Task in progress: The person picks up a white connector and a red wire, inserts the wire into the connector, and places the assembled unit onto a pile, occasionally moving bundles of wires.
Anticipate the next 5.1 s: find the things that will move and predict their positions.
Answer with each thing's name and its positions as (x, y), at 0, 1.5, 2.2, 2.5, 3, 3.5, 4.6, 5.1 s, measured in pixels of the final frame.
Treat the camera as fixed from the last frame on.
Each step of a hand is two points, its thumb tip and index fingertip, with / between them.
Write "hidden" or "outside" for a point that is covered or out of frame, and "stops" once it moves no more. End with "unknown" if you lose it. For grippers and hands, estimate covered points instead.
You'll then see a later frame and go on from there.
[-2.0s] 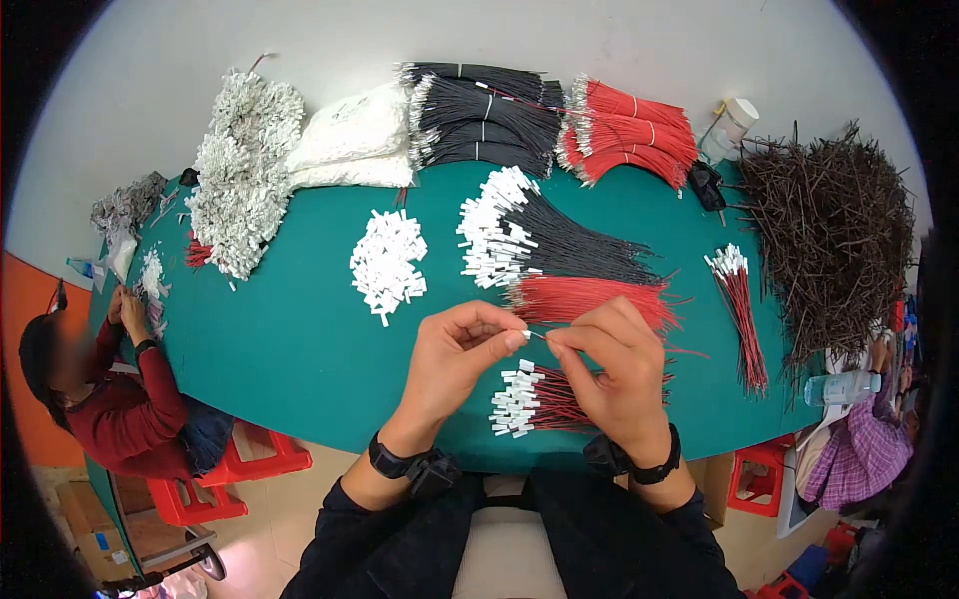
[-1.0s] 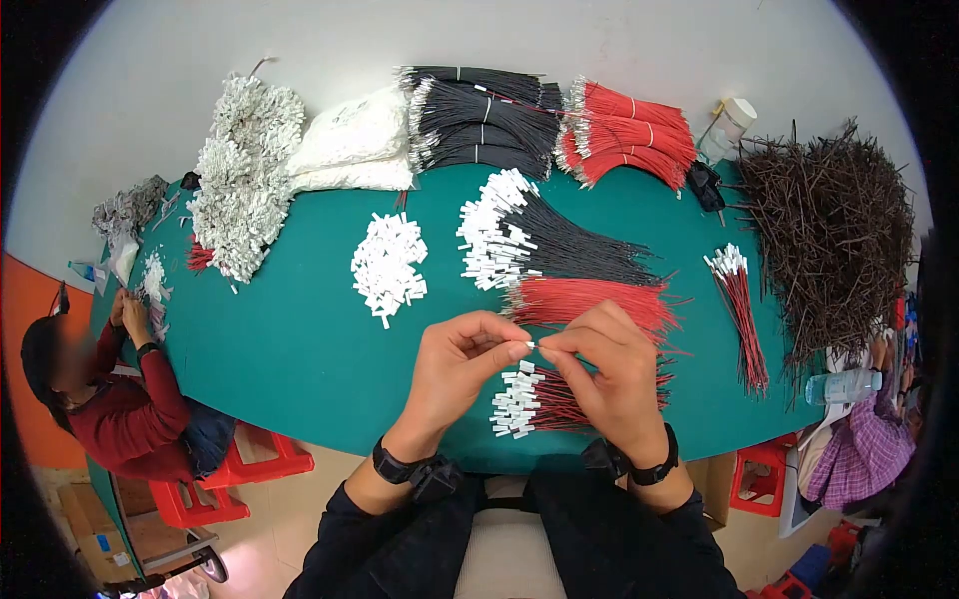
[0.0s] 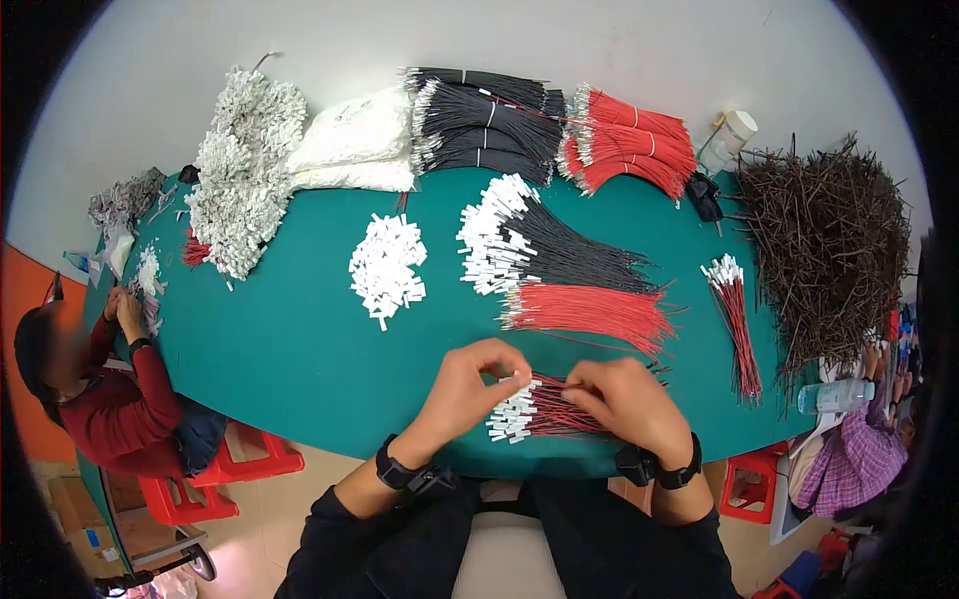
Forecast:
red and black wire pair with white connector: (550, 380) (497, 373) (497, 373) (497, 373) (497, 373) (497, 373) hidden hidden
red and black wire pair with white connector: hidden (530, 333) (529, 339) (526, 343) (525, 346) (528, 350) (579, 380) hidden
left hand: (527, 375)/(525, 370) (498, 326)/(508, 320) (501, 333)/(507, 329) (500, 336)/(509, 330) (507, 343)/(515, 337) (468, 348)/(471, 340) (526, 392)/(525, 375) (538, 432)/(557, 387)
right hand: (570, 401)/(575, 389) (553, 340)/(552, 328) (551, 344)/(553, 337) (543, 343)/(548, 340) (540, 347)/(542, 342) (557, 364)/(554, 350) (629, 395)/(631, 375) (601, 351)/(598, 326)

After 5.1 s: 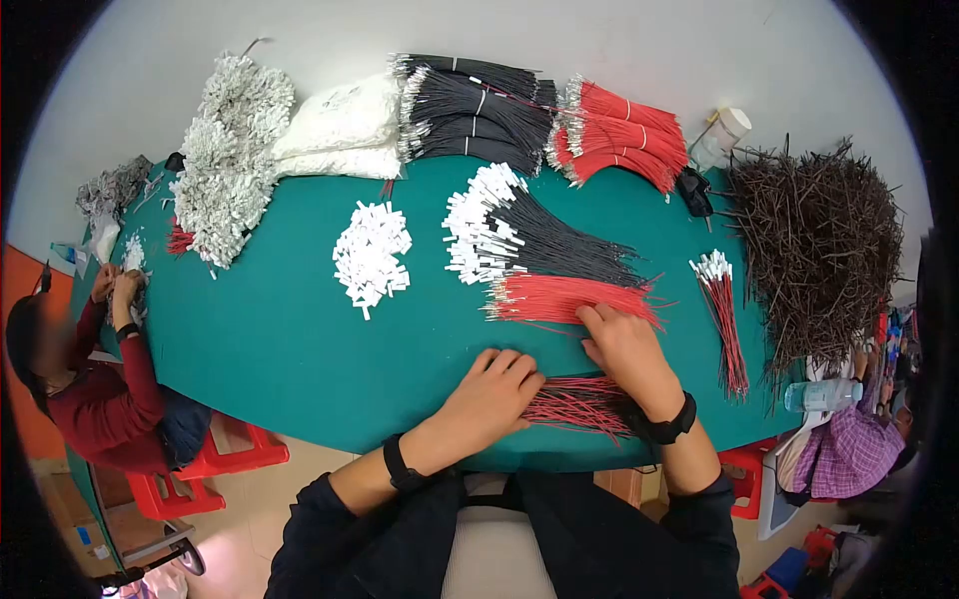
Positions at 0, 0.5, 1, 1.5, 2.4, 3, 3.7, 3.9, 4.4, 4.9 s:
black wire with white connector: hidden hidden (550, 250) (560, 263) (532, 331) (531, 339) (520, 349) stops
red wire: hidden hidden hidden (559, 297) (546, 335) (550, 344) (531, 350) (532, 348) stops
left hand: (523, 424)/(542, 379) (472, 252)/(472, 231) (483, 241)/(484, 233) (491, 258)/(492, 250) (507, 334)/(508, 324) (506, 345)/(510, 333) (503, 355)/(506, 344) (505, 356)/(509, 344) stops
right hand: (588, 344)/(585, 318) (552, 330)/(555, 317) (544, 323)/(547, 320) (559, 314)/(561, 309) (560, 341)/(563, 329) (562, 350)/(565, 339) (544, 359)/(544, 346) (543, 355)/(543, 343) (543, 351)/(545, 340) (544, 342)/(546, 336)

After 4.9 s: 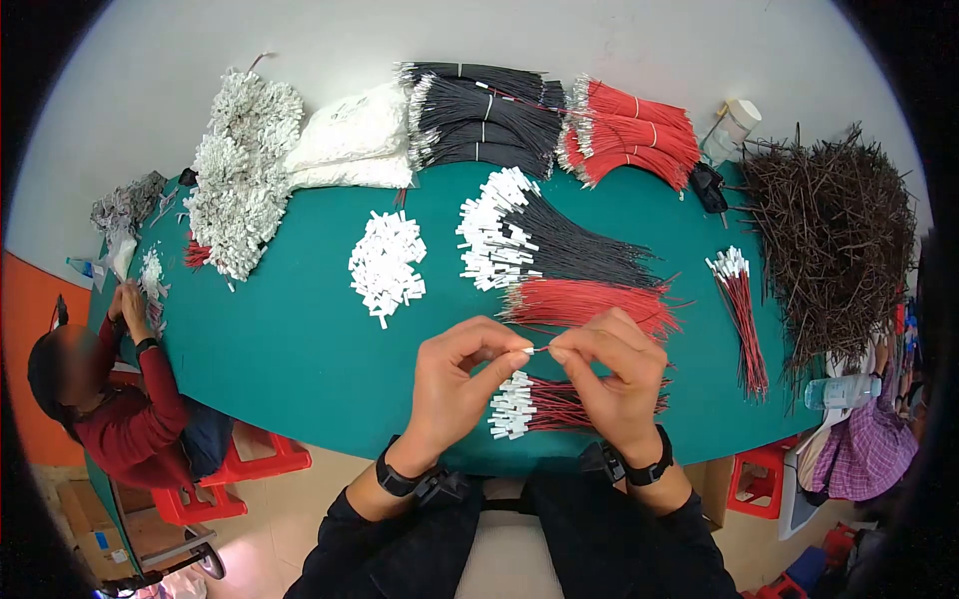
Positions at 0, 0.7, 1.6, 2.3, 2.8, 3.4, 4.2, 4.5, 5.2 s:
black wire with white connector: hidden hidden hidden (564, 279) (547, 318) (540, 326) (534, 338) (530, 331) hidden
red wire: hidden hidden hidden (571, 305) (559, 324) (550, 329) (540, 340) (539, 332) hidden
left hand: (524, 358)/(526, 348) (522, 357)/(524, 347) (479, 276)/(476, 263) (490, 271)/(492, 270) (510, 313)/(517, 309) (517, 323)/(517, 318) (522, 339)/(522, 334) (491, 323)/(490, 320) (469, 272)/(467, 261)
right hand: (557, 349)/(559, 343) (552, 354)/(554, 348) (554, 333)/(556, 326) (570, 311)/(573, 302) (569, 327)/(572, 315) (563, 334)/(565, 324) (551, 343)/(553, 333) (556, 352)/(555, 339) (552, 312)/(556, 307)

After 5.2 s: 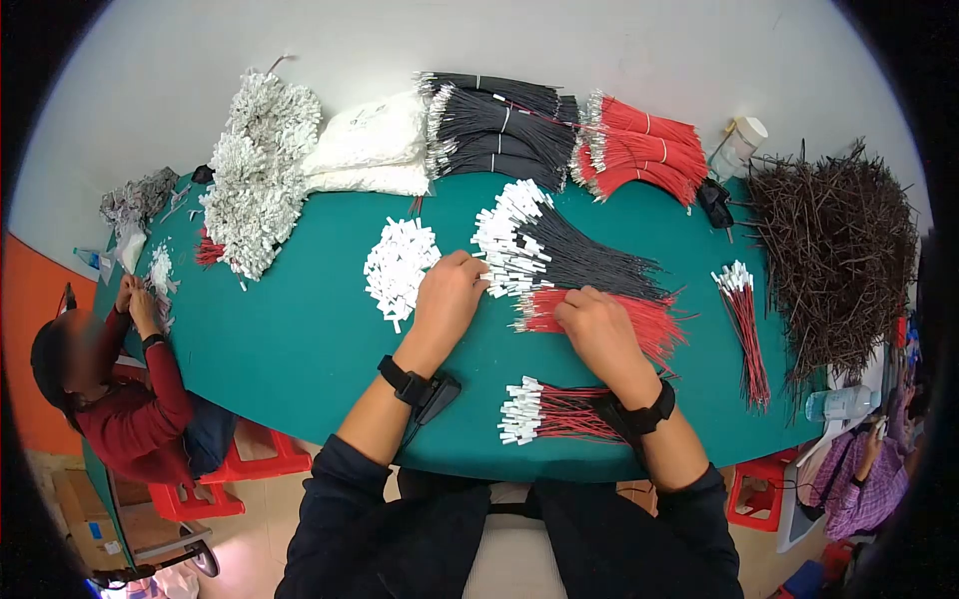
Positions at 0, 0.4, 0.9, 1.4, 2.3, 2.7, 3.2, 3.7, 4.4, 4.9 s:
black wire with white connector: hidden hidden (557, 278) (562, 303) (544, 323) (538, 327) (541, 331) (542, 329) hidden hidden
red wire: hidden hidden (568, 307) (566, 311) (554, 326) (547, 329) (547, 332) (549, 332) hidden hidden
left hand: (483, 280)/(482, 270) (482, 274)/(484, 263) (482, 274)/(482, 262) (505, 301)/(506, 292) (515, 313)/(523, 315) (517, 322)/(520, 319) (525, 328)/(527, 324) (514, 328)/(516, 325) (476, 274)/(473, 259) (491, 286)/(497, 284)
right hand: (563, 321)/(567, 317) (564, 319)/(568, 316) (568, 314)/(573, 312) (571, 321)/(571, 308) (562, 328)/(566, 319) (558, 333)/(562, 324) (559, 332)/(561, 328) (559, 341)/(566, 330) (564, 325)/(566, 314) (572, 315)/(576, 312)

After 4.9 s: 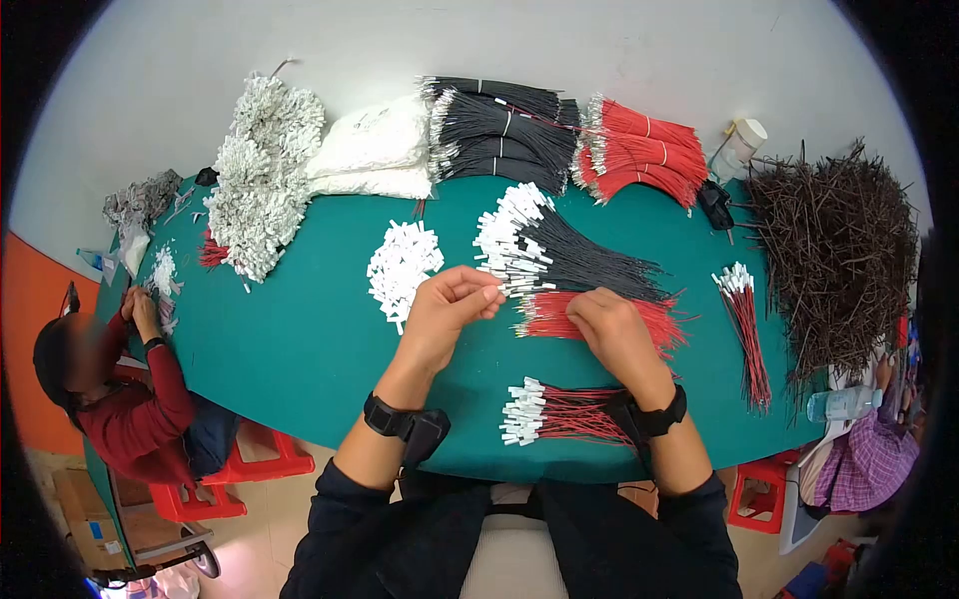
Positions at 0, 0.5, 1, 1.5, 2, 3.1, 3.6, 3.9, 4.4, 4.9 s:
black wire with white connector: (563, 288) (560, 305) (547, 331) (546, 331) (543, 336) (556, 354) hidden hidden hidden hidden
red wire: (569, 314) (559, 315) (559, 333) (561, 333) (556, 342) (565, 356) hidden hidden hidden hidden
black wire with white connector: hidden hidden hidden hidden hidden hidden hidden (551, 284) (562, 318) (543, 337)
red wire: hidden hidden hidden hidden hidden hidden hidden (570, 316) (577, 325) (560, 340)
left hand: (493, 288)/(499, 286) (508, 312)/(508, 295) (514, 332)/(514, 315) (515, 336)/(518, 320) (518, 339)/(520, 326) (534, 361)/(535, 351) (480, 289)/(476, 280) (478, 290)/(473, 282) (490, 321)/(492, 309) (511, 340)/(513, 323)
right hand: (573, 317)/(577, 313) (562, 321)/(565, 316) (571, 341)/(570, 330) (573, 338)/(575, 327) (570, 345)/(570, 336) (564, 367)/(568, 353) (574, 331)/(577, 319) (573, 321)/(574, 313) (579, 336)/(581, 323) (572, 344)/(577, 334)

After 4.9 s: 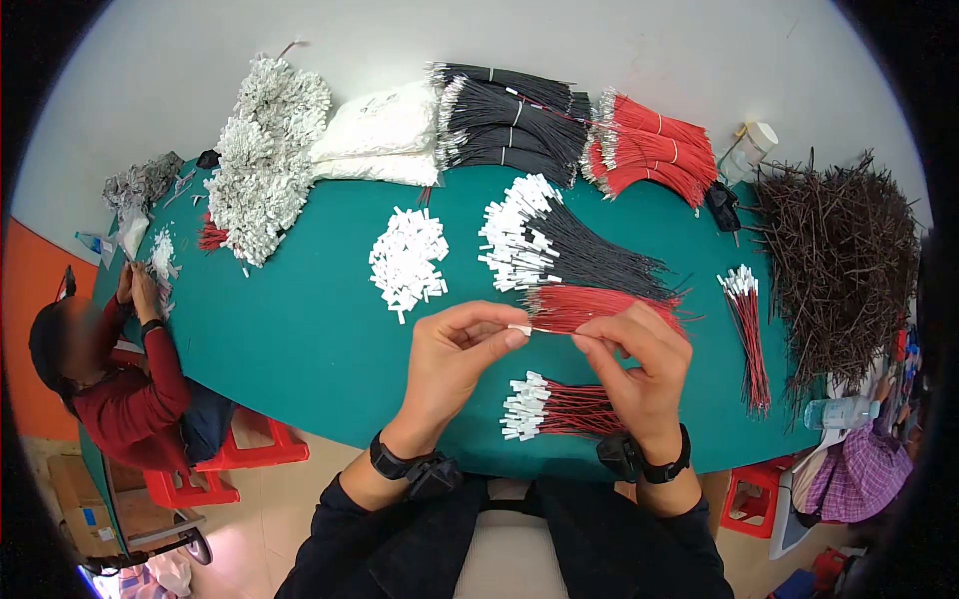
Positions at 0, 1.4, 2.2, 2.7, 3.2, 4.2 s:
black wire with white connector: (551, 331) (547, 337) (549, 341) (546, 346) (543, 351) (545, 363)
red wire: (569, 335) (565, 342) (562, 344) (556, 346) (554, 351) (551, 363)
right hand: (581, 339)/(587, 329) (579, 346)/(586, 340) (577, 347)/(581, 343) (569, 348)/(573, 343) (566, 352)/(570, 350) (562, 364)/(563, 359)

